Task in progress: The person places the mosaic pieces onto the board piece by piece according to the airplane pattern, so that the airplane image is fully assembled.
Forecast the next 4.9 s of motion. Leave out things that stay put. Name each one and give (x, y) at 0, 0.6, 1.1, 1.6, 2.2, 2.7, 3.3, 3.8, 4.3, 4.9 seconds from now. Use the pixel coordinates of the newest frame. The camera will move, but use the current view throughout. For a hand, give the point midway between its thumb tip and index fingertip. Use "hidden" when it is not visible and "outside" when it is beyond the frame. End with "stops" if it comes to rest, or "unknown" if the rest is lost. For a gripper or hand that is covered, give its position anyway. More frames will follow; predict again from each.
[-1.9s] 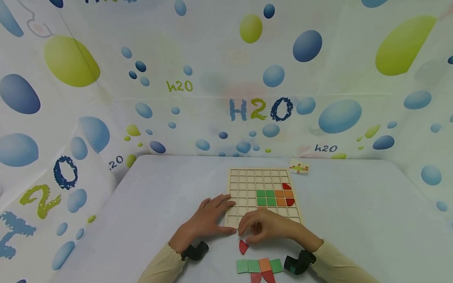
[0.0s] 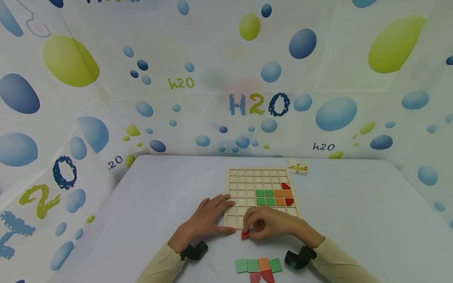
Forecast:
red quarter-circle mosaic piece: (245, 235) (249, 223) (254, 214) (255, 206) (258, 196) (258, 190) (257, 189) stops
right hand: (242, 236) (246, 223) (250, 215) (252, 208) (256, 198) (255, 194) (254, 191) (253, 189) (255, 190) (255, 194)

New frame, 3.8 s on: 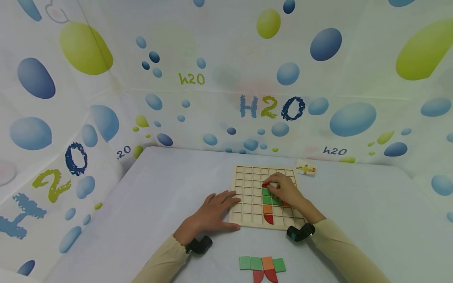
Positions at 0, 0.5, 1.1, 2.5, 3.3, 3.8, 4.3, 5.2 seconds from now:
right hand: (260, 186) (261, 187) (262, 191) (254, 205) (249, 216) (246, 235) (244, 249) (241, 263)

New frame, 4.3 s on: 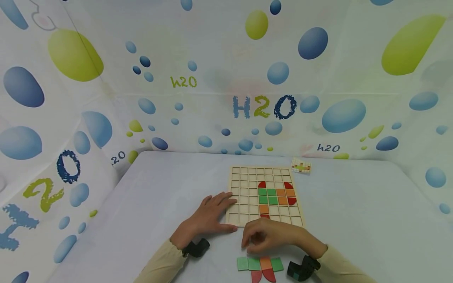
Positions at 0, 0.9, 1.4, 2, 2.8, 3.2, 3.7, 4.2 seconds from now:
green square mosaic piece: (254, 264) (252, 262) (253, 258) (254, 254) (253, 240) (252, 231) (253, 219) (256, 207)
right hand: (240, 250) (238, 264) (239, 260) (244, 258) (244, 243) (244, 234) (245, 221) (247, 209)

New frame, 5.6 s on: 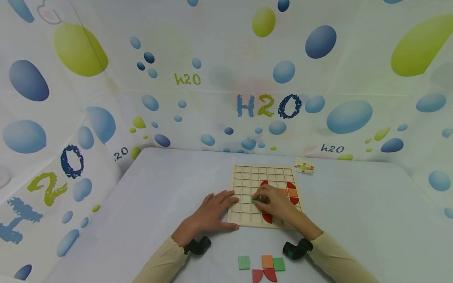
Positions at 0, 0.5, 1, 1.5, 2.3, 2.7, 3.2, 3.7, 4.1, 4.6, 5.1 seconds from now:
red quarter-circle mosaic piece: (258, 275) (258, 275) (258, 275) (258, 275) (258, 275) (258, 275) (258, 275) (258, 275) (256, 273) (255, 267) (254, 265)
right hand: (248, 202) (249, 203) (250, 202) (249, 204) (244, 220) (244, 235) (246, 253) (246, 271) (246, 273) (247, 269) (246, 266)

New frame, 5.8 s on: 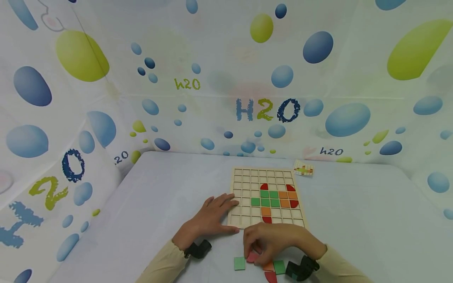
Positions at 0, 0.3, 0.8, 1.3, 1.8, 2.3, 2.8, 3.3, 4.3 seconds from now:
red quarter-circle mosaic piece: (253, 257) (253, 250) (253, 237) (253, 224) (254, 212) (256, 202) (258, 201) (257, 202) (253, 203)
right hand: (245, 261) (246, 254) (245, 240) (245, 227) (246, 215) (248, 204) stops

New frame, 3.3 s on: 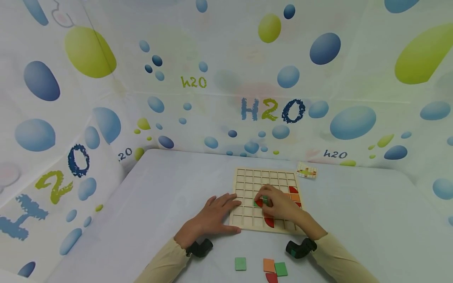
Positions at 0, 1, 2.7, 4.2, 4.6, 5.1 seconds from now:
right hand: (253, 204) (251, 205) (255, 201) (252, 219) (253, 229) (255, 240)

